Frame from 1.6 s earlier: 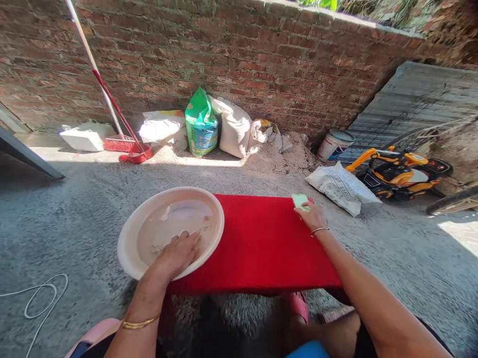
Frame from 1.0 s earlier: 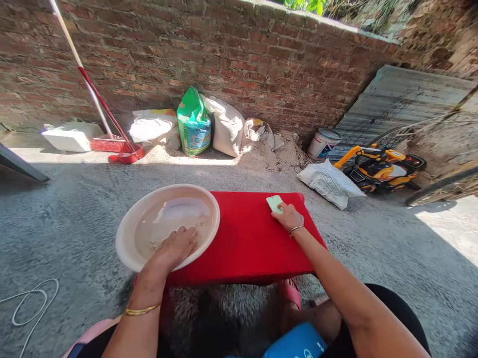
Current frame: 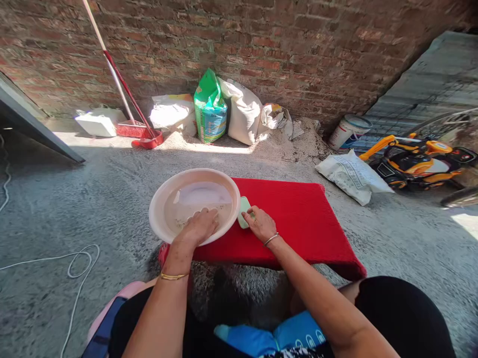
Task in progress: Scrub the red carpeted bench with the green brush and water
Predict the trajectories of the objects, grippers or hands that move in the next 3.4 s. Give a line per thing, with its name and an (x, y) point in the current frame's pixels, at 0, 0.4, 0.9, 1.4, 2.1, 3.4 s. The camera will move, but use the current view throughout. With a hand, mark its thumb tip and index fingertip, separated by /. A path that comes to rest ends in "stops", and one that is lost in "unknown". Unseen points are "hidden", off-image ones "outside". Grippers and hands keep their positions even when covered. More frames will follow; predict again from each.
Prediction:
light green scrub brush: (244, 212) (245, 212) (359, 229) (321, 234) (312, 229) (298, 214)
right hand: (243, 213)/(248, 213) (250, 211)/(250, 205) (358, 226)/(358, 226) (324, 232)/(321, 227) (320, 229)/(314, 224) (289, 220)/(297, 216)

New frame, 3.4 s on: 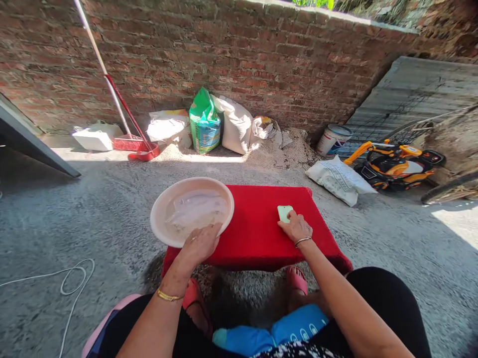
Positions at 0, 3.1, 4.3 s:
light green scrub brush: (286, 215) (327, 206) (309, 184)
left hand: (214, 237)/(219, 226) (211, 220)/(209, 216) (212, 225)/(213, 219)
right hand: (278, 221)/(285, 217) (321, 211)/(327, 209) (302, 185)/(307, 185)

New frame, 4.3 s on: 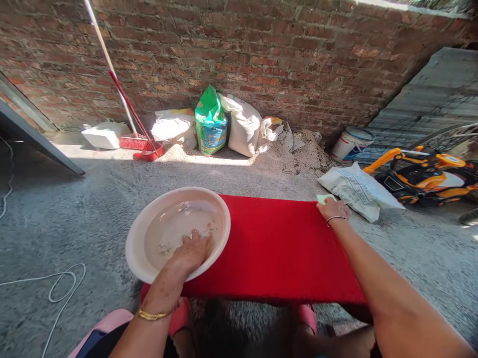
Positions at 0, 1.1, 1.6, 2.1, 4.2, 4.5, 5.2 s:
light green scrub brush: (326, 201) (289, 218) (250, 223) (258, 229) (314, 199) (321, 220) (243, 273)
right hand: (318, 201)/(323, 201) (284, 226)/(290, 221) (243, 235)/(250, 225) (253, 241)/(259, 232) (312, 204)/(316, 202) (315, 229)/(320, 224) (240, 288)/(244, 275)

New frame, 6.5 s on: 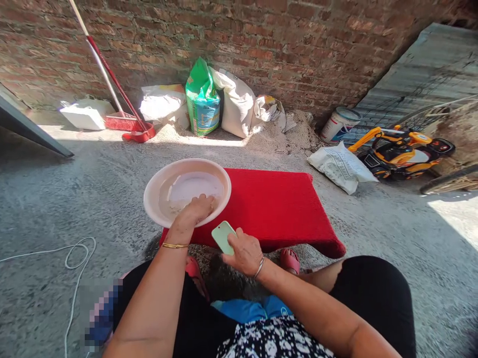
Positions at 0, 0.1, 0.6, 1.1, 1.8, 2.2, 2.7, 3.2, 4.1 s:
light green scrub brush: (225, 238) (246, 233) (348, 238) (271, 217) (242, 214) (326, 207) (242, 204) (336, 211) (293, 200)
right hand: (226, 255)/(233, 242) (246, 250)/(252, 241) (337, 239)/(346, 242) (272, 229)/(274, 220) (243, 224)/(245, 217) (319, 215)/(325, 213) (241, 215)/(245, 208) (327, 214)/(334, 215) (290, 207)/(295, 203)

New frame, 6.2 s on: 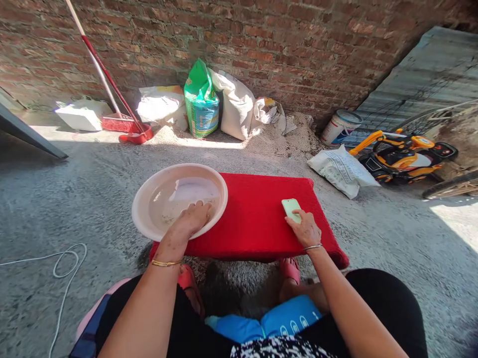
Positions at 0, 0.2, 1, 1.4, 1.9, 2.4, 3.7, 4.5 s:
light green scrub brush: (292, 210) (338, 220) (298, 224) (288, 224) (291, 232) (222, 258) (209, 254) (253, 222)
left hand: (208, 215)/(210, 209) (208, 214)/(210, 210) (210, 214)/(213, 207) (194, 216)/(198, 206) (207, 216)/(209, 209) (222, 228)/(222, 214) unknown
right hand: (287, 217)/(292, 213) (328, 223)/(336, 223) (289, 230)/(295, 226) (281, 231)/(287, 226) (288, 243)/(292, 235) (224, 275)/(226, 261) (219, 270)/(216, 254) (248, 231)/(252, 222)

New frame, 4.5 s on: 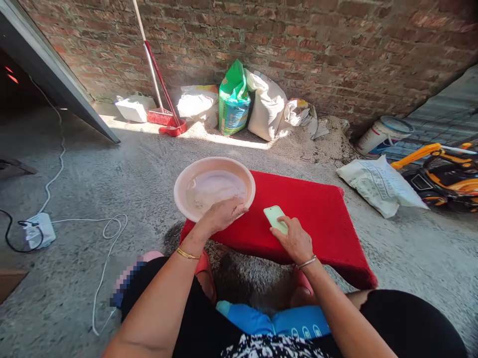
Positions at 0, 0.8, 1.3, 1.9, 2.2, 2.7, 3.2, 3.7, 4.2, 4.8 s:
light green scrub brush: (276, 220) (255, 205) (252, 210) (382, 240) (290, 191) (279, 177) (328, 199) (310, 202) (336, 210) (372, 222)
left hand: (246, 208)/(247, 207) (244, 208)/(245, 205) (242, 207)/(244, 205) (242, 207)/(244, 204) (242, 222)/(246, 202) (238, 220)/(243, 204) stops
right hand: (270, 227)/(275, 220) (255, 208)/(256, 206) (256, 214)/(257, 209) (378, 240)/(380, 239) (296, 192)/(295, 191) (285, 178)/(283, 177) (335, 201)/(333, 199) (306, 206)/(309, 198) unknown

